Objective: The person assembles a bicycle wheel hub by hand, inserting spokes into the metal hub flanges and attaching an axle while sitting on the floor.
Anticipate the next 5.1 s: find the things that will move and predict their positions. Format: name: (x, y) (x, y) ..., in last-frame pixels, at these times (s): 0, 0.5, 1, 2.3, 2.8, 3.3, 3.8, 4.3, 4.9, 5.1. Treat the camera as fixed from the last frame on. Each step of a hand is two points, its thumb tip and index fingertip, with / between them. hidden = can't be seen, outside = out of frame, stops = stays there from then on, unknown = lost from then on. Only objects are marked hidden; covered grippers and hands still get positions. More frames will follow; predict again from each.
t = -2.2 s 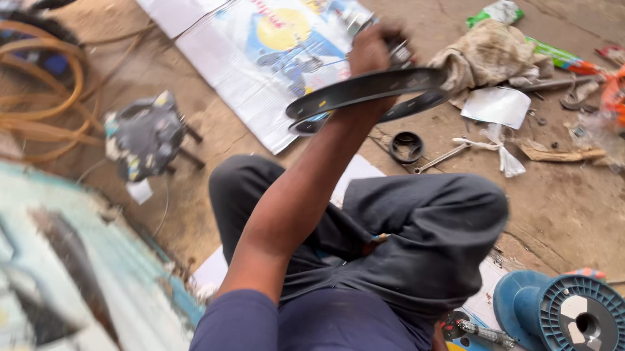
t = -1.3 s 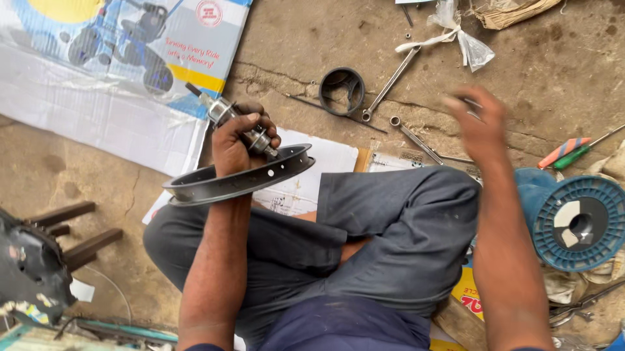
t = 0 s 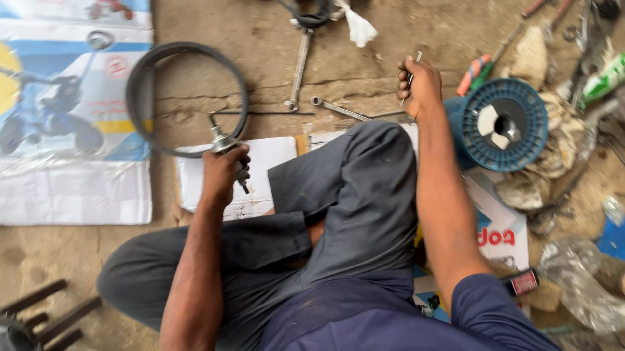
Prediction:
silver wheel hub with axle: (228, 153) (361, 202) (369, 220) (278, 169) (269, 159) (247, 146) stops
tied bundle of silver spokes: (437, 190) (437, 190) (437, 190) hidden hidden (464, 196) (293, 167) (259, 160) (285, 171) (298, 176)
left hand: (245, 148)/(245, 154) (392, 205)/(381, 200) (408, 221)/(395, 204) (284, 174)/(274, 170) (276, 172)/(261, 160) (311, 206)/(308, 196) (267, 138)/(291, 134) (237, 150)/(250, 132) (271, 159)/(294, 155) (287, 158)/(306, 144)
right hand: (409, 55)/(402, 64) (372, 178)/(350, 187) (404, 150)/(391, 164) (408, 117)/(414, 115) (440, 181)/(468, 174) (455, 205)/(461, 182) (309, 192)/(313, 172) (282, 188)/(286, 169) (303, 168)/(307, 149) (307, 168)/(310, 154)

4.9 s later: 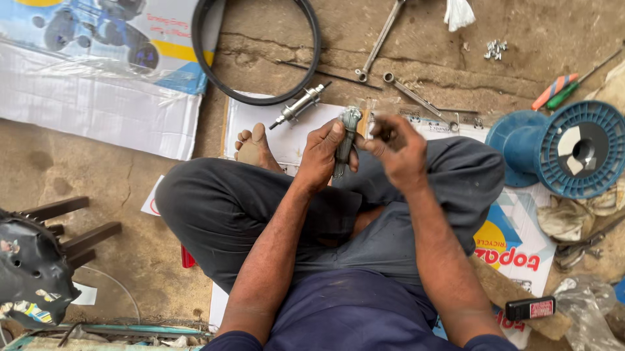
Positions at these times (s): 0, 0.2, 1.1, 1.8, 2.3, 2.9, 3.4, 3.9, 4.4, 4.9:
tied bundle of silver spokes: (346, 140) (360, 150) (362, 159) (372, 132) (373, 130) (361, 127) (364, 132) (371, 130) (373, 155) (332, 135)
loose handful of silver spokes: hidden hidden hidden hidden (406, 105) (387, 99) (393, 108) (400, 109) (455, 102) (354, 162)
left hand: (336, 124)/(356, 125) (357, 128)/(374, 117) (376, 144)/(383, 127) (373, 151)/(367, 117) (380, 148)/(373, 120) (369, 140)/(361, 115) (370, 147)/(365, 121) (373, 147)/(369, 120) (372, 164)/(371, 144) (315, 120)/(316, 101)
right hand: (367, 143)/(375, 123) (370, 143)/(375, 129) (378, 130)/(377, 125) (370, 128)/(364, 126) (396, 106)/(395, 126) (379, 123)/(373, 124) (378, 121)/(375, 126) (388, 109)/(382, 117) (457, 87)/(444, 94) (339, 146)/(338, 155)

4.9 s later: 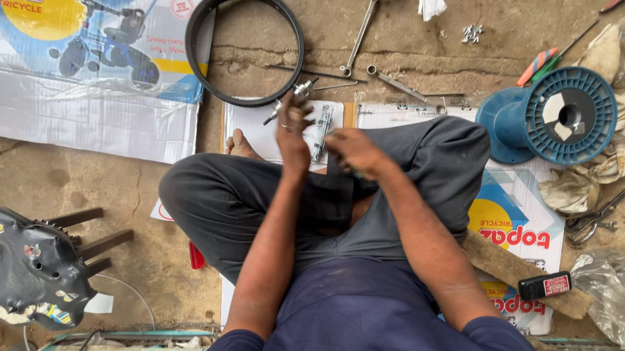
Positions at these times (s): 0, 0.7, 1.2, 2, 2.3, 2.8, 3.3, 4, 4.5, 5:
silver wheel hub with axle: (292, 98) (296, 90) (304, 89) (294, 70) (280, 79) (277, 82) (276, 81) (284, 81) (298, 82) (311, 99)
loose handful of silver spokes: (342, 151) (350, 77) (365, 61) (352, 113) (354, 79) (360, 61) (353, 102) (345, 79) (340, 233) (385, 164)
left hand: (299, 113)/(299, 99) (304, 101)/(296, 91) (305, 100)/(300, 96) (306, 77)/(296, 54) (277, 66)/(279, 53) (273, 65)/(278, 62) (273, 63)/(277, 60) (289, 70)/(289, 70) (313, 78)/(304, 78) (321, 93)/(317, 80)
right hand: (326, 138)/(327, 147) (354, 87)/(356, 82) (355, 71)/(353, 69) (345, 103)/(344, 105) (349, 87)/(354, 84) (355, 65)/(355, 68) (349, 106)/(349, 104) (341, 91)/(342, 93) (334, 231)/(326, 232) (378, 164)/(369, 170)

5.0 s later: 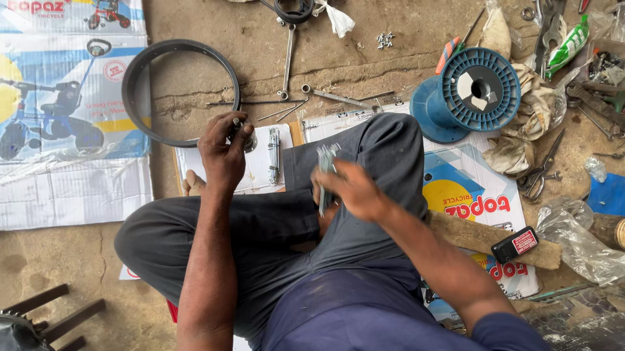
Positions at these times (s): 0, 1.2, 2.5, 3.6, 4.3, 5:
loose handful of silver spokes: (326, 175) (284, 112) (285, 105) (286, 109) (284, 101) (312, 111)
right hand: (320, 177)/(314, 185) (270, 116)/(269, 116) (276, 105)/(271, 104) (267, 117)/(272, 120) (276, 101)/(269, 101) (294, 121)/(303, 126)

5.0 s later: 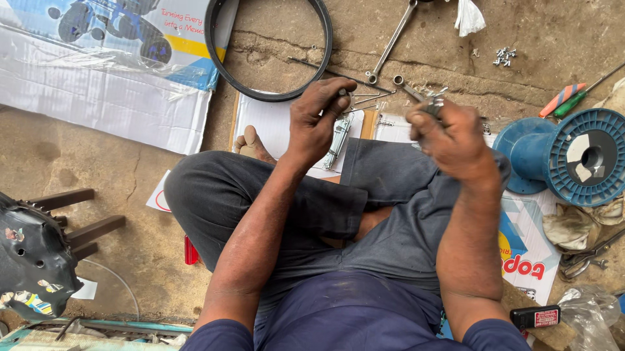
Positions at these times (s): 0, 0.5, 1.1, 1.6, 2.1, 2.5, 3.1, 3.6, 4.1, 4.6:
loose handful of silver spokes: (430, 109) (408, 116) (363, 101) (417, 89) (410, 89) (392, 97) (392, 99) (393, 99) (383, 98) (399, 89)
left hand: (349, 99)/(353, 84) (354, 108)/(354, 97) (349, 98)/(350, 83) (347, 97)/(348, 85) (325, 87)/(326, 80) (353, 103)/(347, 92) (355, 102)/(351, 90) (358, 103)/(354, 91) (360, 103)/(356, 91) (360, 106)/(359, 92)
right hand: (407, 113)/(408, 121) (398, 119)/(398, 124) (354, 106)/(360, 102) (411, 90)/(408, 89) (395, 96)/(388, 100) (383, 103)/(383, 98) (381, 98)/(374, 93) (381, 99)/(374, 98) (363, 101)/(368, 105) (384, 87)/(381, 88)

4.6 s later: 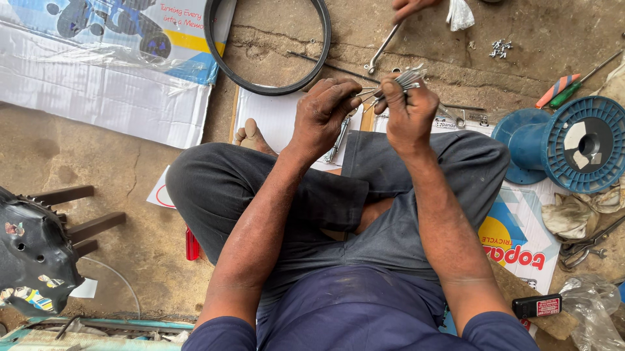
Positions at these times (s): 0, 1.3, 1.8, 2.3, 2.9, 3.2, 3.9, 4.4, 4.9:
loose handful of silver spokes: (398, 84) (403, 96) (394, 87) (382, 88) (383, 91) (387, 88) (387, 87) (388, 86) (382, 91)
right hand: (384, 83)/(380, 84) (387, 100)/(384, 98) (383, 91)/(374, 86) (369, 90)/(374, 90) (368, 94)/(372, 89) (373, 93)/(373, 92) (370, 94)/(378, 96) (371, 92)/(379, 98) (367, 93)/(374, 101)

